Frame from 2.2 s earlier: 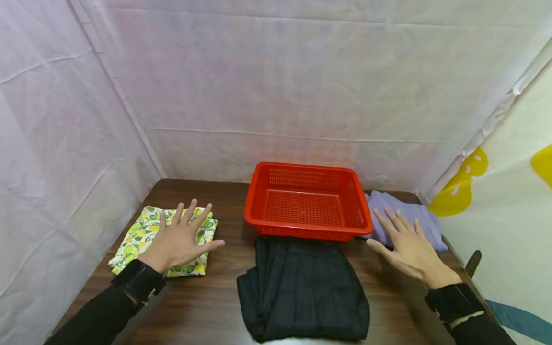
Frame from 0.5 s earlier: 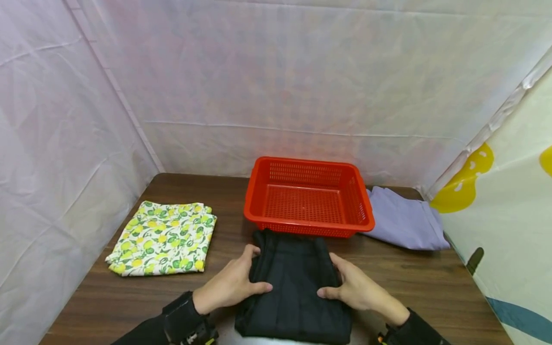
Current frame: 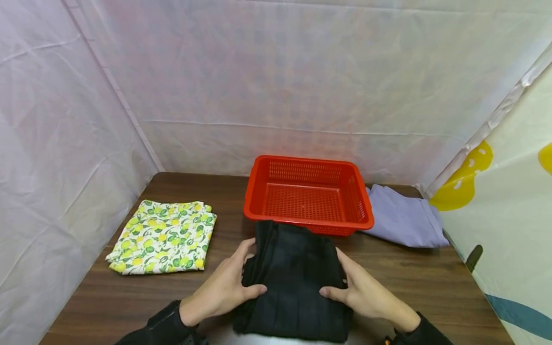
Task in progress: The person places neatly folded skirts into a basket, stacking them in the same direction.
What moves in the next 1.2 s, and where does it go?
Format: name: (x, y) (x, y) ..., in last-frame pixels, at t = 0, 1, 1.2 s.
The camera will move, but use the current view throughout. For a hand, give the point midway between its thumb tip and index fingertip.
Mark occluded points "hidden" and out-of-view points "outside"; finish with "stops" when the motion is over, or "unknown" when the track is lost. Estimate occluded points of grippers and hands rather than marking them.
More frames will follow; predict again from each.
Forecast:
black pleated skirt: (293, 281) (307, 201) (307, 189)
left hand: (261, 262) (270, 183) (272, 172)
right hand: (315, 263) (333, 190) (330, 180)

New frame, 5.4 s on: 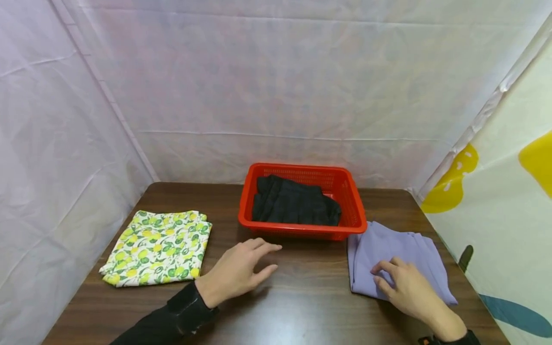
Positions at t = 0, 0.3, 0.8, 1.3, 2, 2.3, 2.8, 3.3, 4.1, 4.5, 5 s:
lavender skirt: (398, 261) (392, 272) (380, 277) (380, 277) (373, 284) (361, 288) (322, 286) (303, 283) stops
left hand: (277, 258) (294, 270) (323, 283) (338, 295) (337, 296) (327, 297) (290, 290) (265, 273) (266, 279) (276, 275) (275, 266)
right hand: (369, 276) (362, 290) (349, 298) (344, 296) (388, 264) (376, 268) (341, 266) (321, 258) (326, 265) (320, 264) (311, 269)

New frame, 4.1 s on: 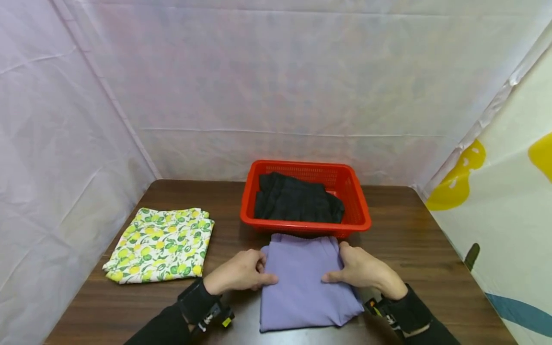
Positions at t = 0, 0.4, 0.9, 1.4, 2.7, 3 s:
lavender skirt: (305, 282) (304, 282) (304, 281) (306, 283) (302, 210) (300, 196)
left hand: (268, 277) (278, 273) (278, 264) (282, 276) (270, 201) (268, 184)
right hand: (329, 263) (322, 262) (313, 267) (312, 263) (326, 195) (325, 182)

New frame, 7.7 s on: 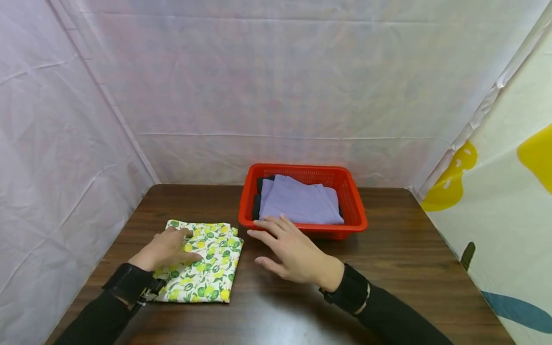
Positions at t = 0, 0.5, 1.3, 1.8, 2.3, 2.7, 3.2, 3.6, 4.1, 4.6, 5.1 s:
lemon print skirt: (195, 262) (221, 272) (273, 279) (294, 281) (296, 282) (293, 284) (293, 283) (289, 283) (283, 284) (285, 284) (291, 277)
left hand: (196, 246) (218, 257) (255, 265) (271, 282) (272, 281) (262, 277) (263, 280) (254, 267) (249, 270) (259, 269) (264, 262)
right hand: (251, 246) (239, 277) (287, 280) (303, 267) (291, 252) (283, 253) (323, 258) (323, 265) (311, 276) (302, 268) (310, 260)

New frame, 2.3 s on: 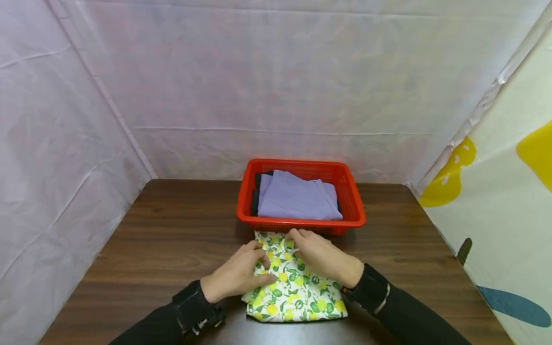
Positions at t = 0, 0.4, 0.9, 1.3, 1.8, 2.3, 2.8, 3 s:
lemon print skirt: (294, 278) (291, 280) (292, 279) (287, 279) (282, 280) (283, 280) (290, 274) (293, 264)
left hand: (270, 277) (261, 273) (261, 276) (253, 263) (248, 266) (257, 265) (263, 258) (264, 249)
right hand: (289, 248) (281, 249) (321, 254) (321, 261) (309, 272) (300, 264) (308, 256) (313, 247)

